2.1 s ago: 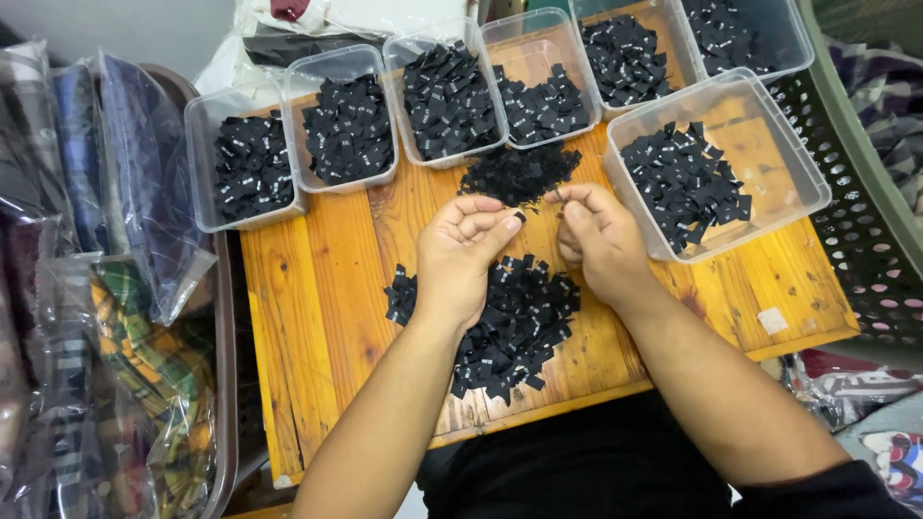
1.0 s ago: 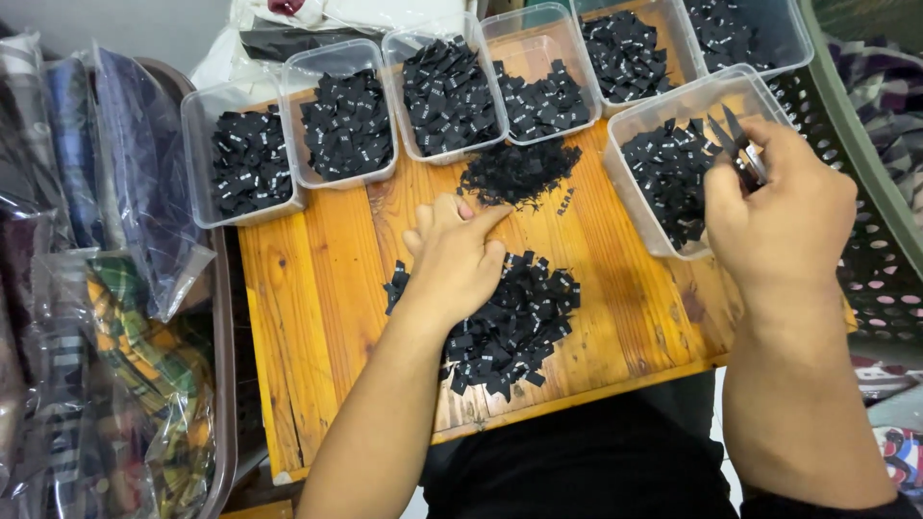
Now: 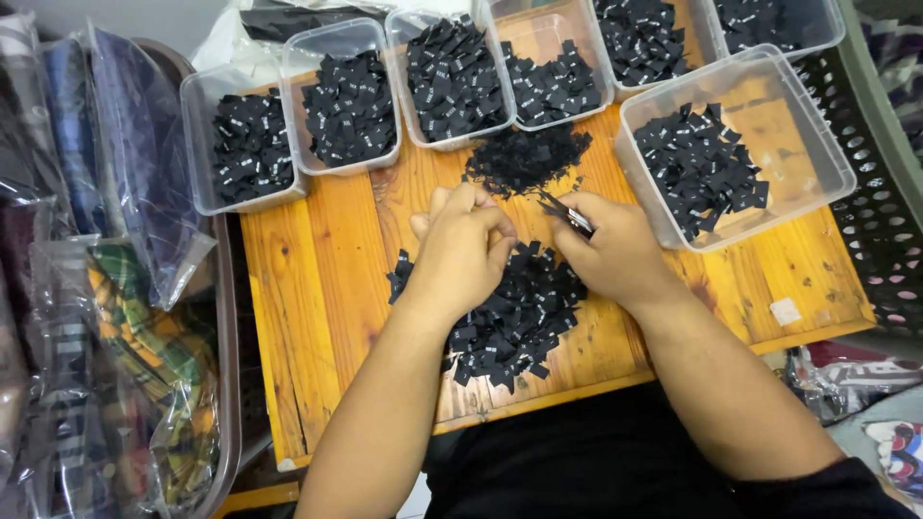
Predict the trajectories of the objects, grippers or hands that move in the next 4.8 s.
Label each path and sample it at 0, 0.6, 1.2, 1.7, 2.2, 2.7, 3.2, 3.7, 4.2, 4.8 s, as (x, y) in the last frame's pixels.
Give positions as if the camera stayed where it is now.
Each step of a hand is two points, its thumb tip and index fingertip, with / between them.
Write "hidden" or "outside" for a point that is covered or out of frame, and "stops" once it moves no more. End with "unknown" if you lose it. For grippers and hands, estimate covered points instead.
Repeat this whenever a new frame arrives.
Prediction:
black thread snips: (570, 216) (572, 214) (569, 224) (564, 209) (546, 216) (546, 221) (546, 221) (546, 222) (550, 212) (545, 221)
small black fabric label: hidden (546, 221) (530, 212) (520, 202) (529, 210) stops
left hand: (509, 244)/(511, 242) (533, 216)/(542, 215) (523, 206)/(526, 193) (514, 211)/(517, 183) (525, 213)/(529, 204) (529, 218)/(534, 211) stops
right hand: (550, 220)/(548, 211) (542, 230)/(551, 236) (532, 235)/(536, 223) (574, 206)/(542, 218) (551, 215)/(535, 233) (546, 218)/(538, 240) (547, 217)/(541, 242) (547, 218)/(541, 242) (556, 207)/(547, 237) (547, 217)/(543, 243)

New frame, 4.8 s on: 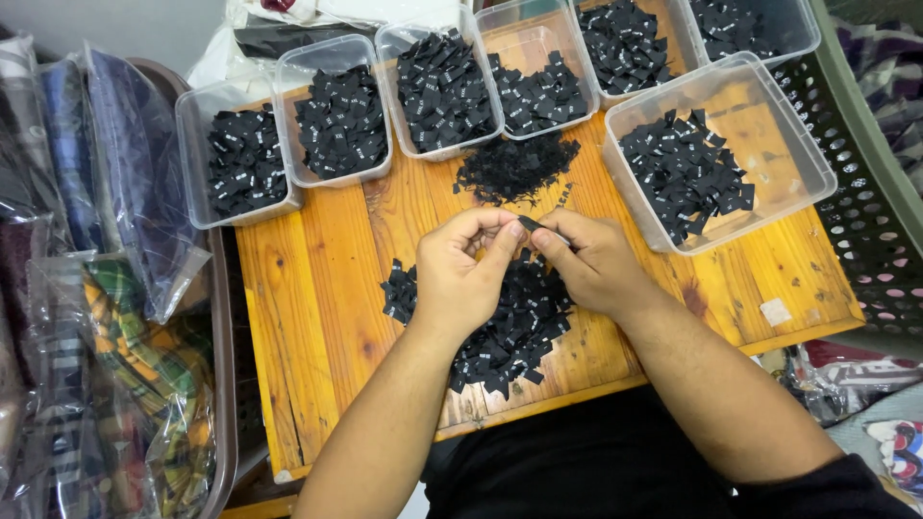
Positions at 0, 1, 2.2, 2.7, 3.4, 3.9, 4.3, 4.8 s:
black thread snips: (535, 228) (536, 228) (539, 211) (537, 226) (540, 228) (539, 227) (541, 211) (570, 215)
left hand: (517, 224)/(521, 219) (517, 226)/(522, 224) (508, 217)/(506, 202) (505, 217)/(510, 207) (508, 219)/(512, 211) (508, 219)/(512, 213) (507, 219)/(508, 201) (496, 210)/(493, 202)
right hand: (536, 224)/(534, 249) (535, 226)/(536, 250) (550, 215)/(529, 222) (538, 231)/(535, 223) (541, 230)/(537, 225) (539, 229)/(533, 227) (550, 215)/(540, 209) (547, 206)/(542, 208)

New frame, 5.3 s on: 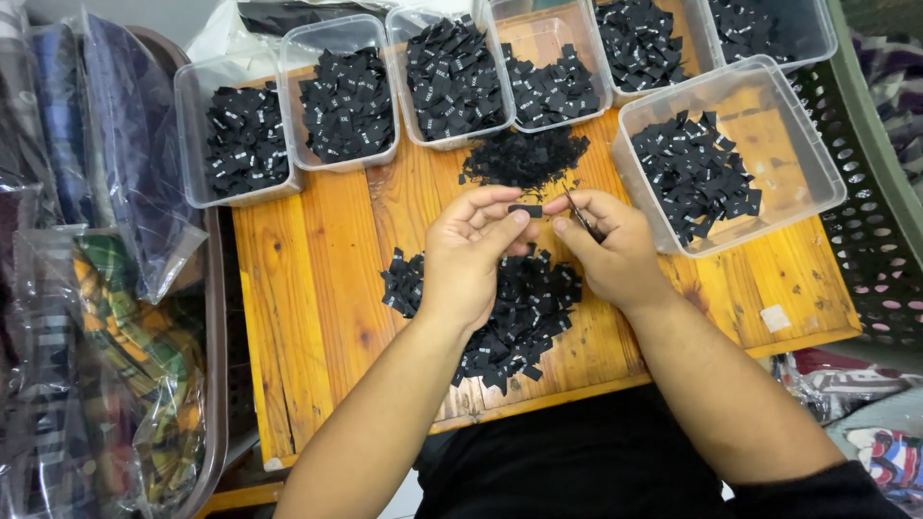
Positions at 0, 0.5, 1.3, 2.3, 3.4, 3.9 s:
black thread snips: (581, 218) (586, 216) (546, 216) (541, 222) (574, 196) (587, 220)
small black fabric label: (525, 211) (542, 215) (526, 211) (529, 216) (525, 206) (546, 222)
left hand: (524, 215)/(515, 196) (534, 218)/(528, 202) (528, 209)/(525, 194) (532, 218)/(531, 206) (521, 211)/(525, 194) (549, 232)/(545, 204)
right hand: (556, 211)/(552, 203) (557, 215)/(553, 208) (559, 222)/(534, 233) (548, 220)/(533, 241) (573, 204)/(552, 203) (558, 221)/(557, 216)

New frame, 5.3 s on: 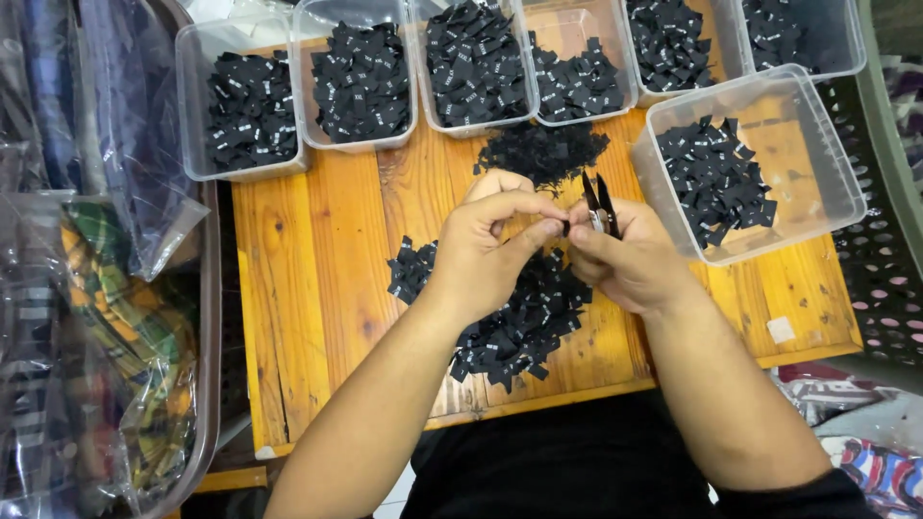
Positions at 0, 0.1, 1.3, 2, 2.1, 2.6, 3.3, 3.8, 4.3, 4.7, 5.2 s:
black thread snips: (601, 211) (599, 209) (555, 209) (554, 213) (554, 212) (557, 212) (555, 208) (588, 205) (557, 206) stops
small black fabric label: (564, 228) (564, 227) (543, 202) (545, 208) (545, 207) (548, 207) (546, 204) stops
left hand: (561, 222)/(564, 213) (561, 222)/(565, 210) (533, 202)/(542, 197) (538, 206)/(548, 206) (538, 207)/(549, 207) (539, 208)/(550, 205) (537, 205)/(547, 202) (536, 207)/(540, 194) stops
right hand: (570, 229)/(566, 228) (567, 232)/(566, 230) (567, 218)/(548, 248) (565, 217)/(560, 254) (565, 217)/(559, 255) (565, 217)/(558, 254) (569, 207)/(566, 249) (578, 209)/(563, 207) (568, 212)/(551, 240) stops

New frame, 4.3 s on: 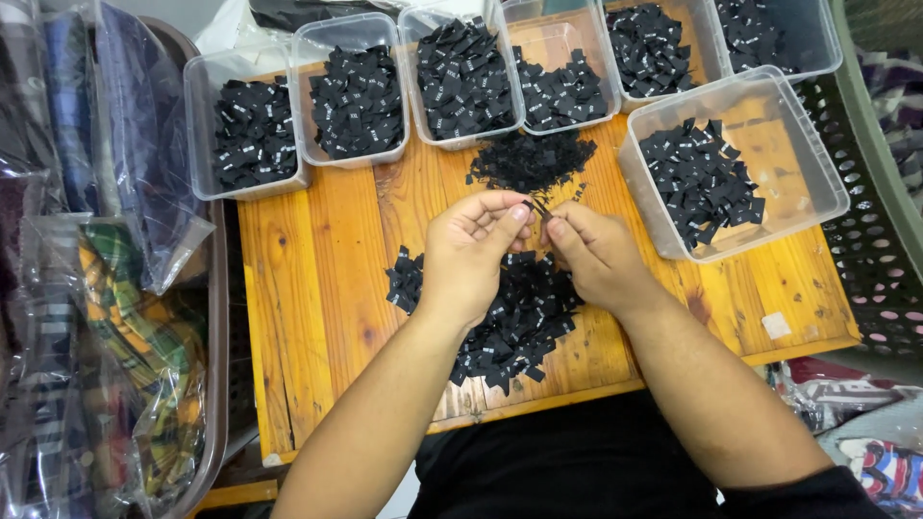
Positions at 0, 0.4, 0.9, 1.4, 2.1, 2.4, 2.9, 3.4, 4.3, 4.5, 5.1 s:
black thread snips: (542, 211) (539, 214) (539, 214) (547, 208) (565, 210) (547, 214) (542, 217) (543, 216) (584, 220) (584, 220) (562, 228)
small black fabric label: (528, 203) (528, 205) (529, 206) (525, 202) (530, 204) (530, 208) (531, 209) (532, 208) (551, 219) (545, 215) (536, 225)
left hand: (522, 210)/(526, 198) (524, 210)/(526, 200) (524, 210)/(525, 201) (520, 207)/(522, 195) (524, 211)/(526, 199) (528, 212)/(532, 205) (529, 215)/(532, 208) (530, 214)/(533, 207) (556, 226)/(554, 210) (543, 215)/(543, 200) (536, 235)/(547, 218)
right hand: (552, 215)/(538, 243) (549, 215)/(540, 248) (547, 214)/(542, 248) (556, 213)/(545, 245) (572, 209)/(545, 220) (553, 215)/(543, 241) (552, 216)/(545, 245) (553, 217)/(547, 248) (543, 221)/(543, 198) (546, 225)/(547, 213) (532, 238)/(540, 236)

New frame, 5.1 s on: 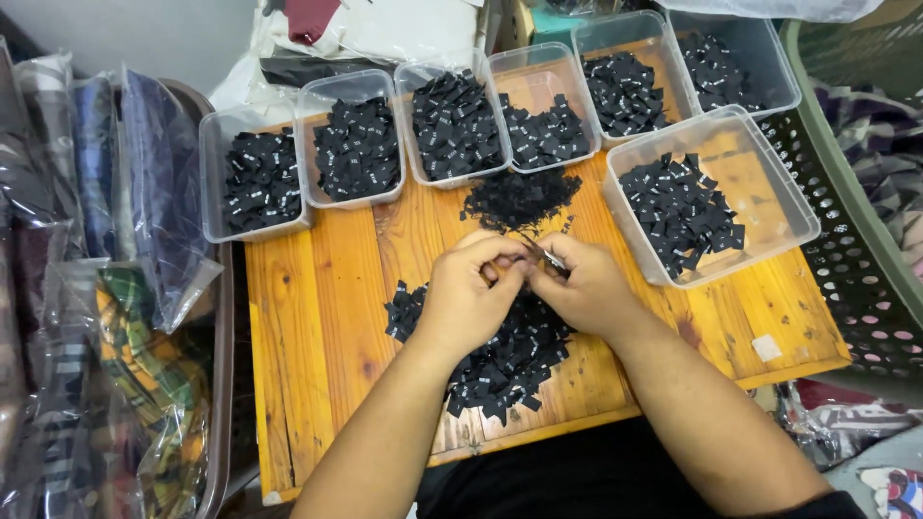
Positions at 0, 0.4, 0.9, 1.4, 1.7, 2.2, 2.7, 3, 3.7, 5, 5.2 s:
black thread snips: (549, 259) (569, 245) (570, 245) (568, 241) (572, 241) (568, 241) (564, 251) (535, 246) (527, 246) stops
small black fabric label: (524, 258) (526, 253) (526, 248) (521, 238) (528, 241) (527, 241) (515, 240) stops
left hand: (524, 267)/(533, 251) (518, 262)/(531, 245) (516, 255)/(527, 244) (515, 247)/(518, 237) (522, 252)/(521, 240) (516, 250)/(515, 222) (510, 242)/(511, 235) (504, 241)/(508, 230) (514, 247)/(519, 239) stops
right hand: (522, 269)/(528, 268) (543, 249)/(541, 243) (543, 240)/(538, 236) (542, 244)/(534, 227) (542, 239)/(539, 232) (536, 241)/(535, 235) (535, 249)/(531, 241) (543, 251)/(523, 271) (535, 253)/(529, 276) stops

